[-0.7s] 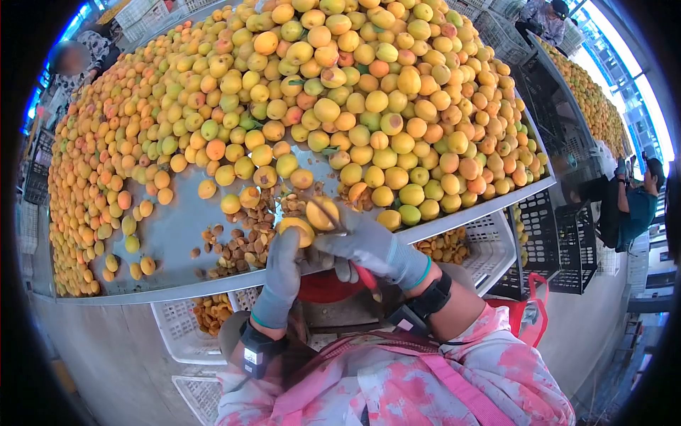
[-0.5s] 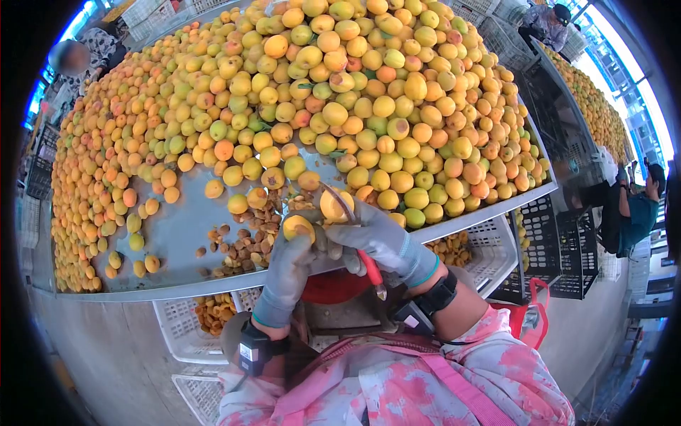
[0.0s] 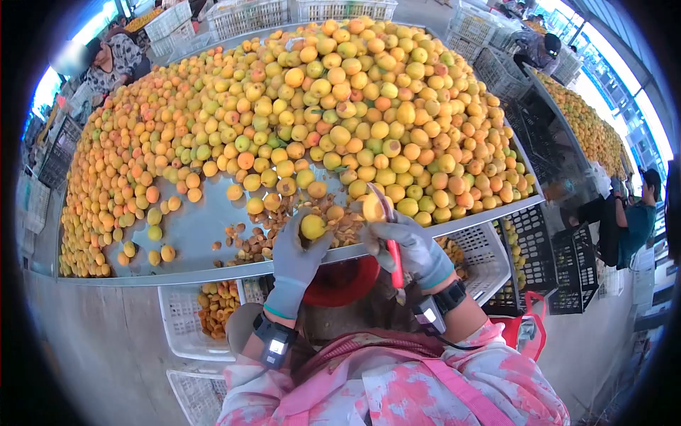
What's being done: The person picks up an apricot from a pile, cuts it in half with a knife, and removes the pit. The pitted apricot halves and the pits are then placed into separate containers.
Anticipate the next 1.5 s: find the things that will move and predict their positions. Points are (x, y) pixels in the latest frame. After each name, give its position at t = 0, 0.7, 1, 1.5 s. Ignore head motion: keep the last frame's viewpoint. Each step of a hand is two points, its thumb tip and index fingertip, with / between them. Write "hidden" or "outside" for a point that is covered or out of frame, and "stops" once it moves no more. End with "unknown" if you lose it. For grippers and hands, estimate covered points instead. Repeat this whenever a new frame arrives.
apricot half: (313, 227) (384, 310) (383, 310) (404, 322)
apricot half: (376, 209) (430, 309) (470, 264) hidden
red-handled knife: (393, 243) (442, 325) (459, 326) (494, 326)
left hand: (327, 235)/(305, 209) (388, 324)/(394, 284) (386, 324)/(389, 285) (405, 325)/(412, 304)
right hand: (378, 224)/(372, 231) (428, 319)/(445, 278) (463, 276)/(486, 247) (525, 290)/(539, 231)

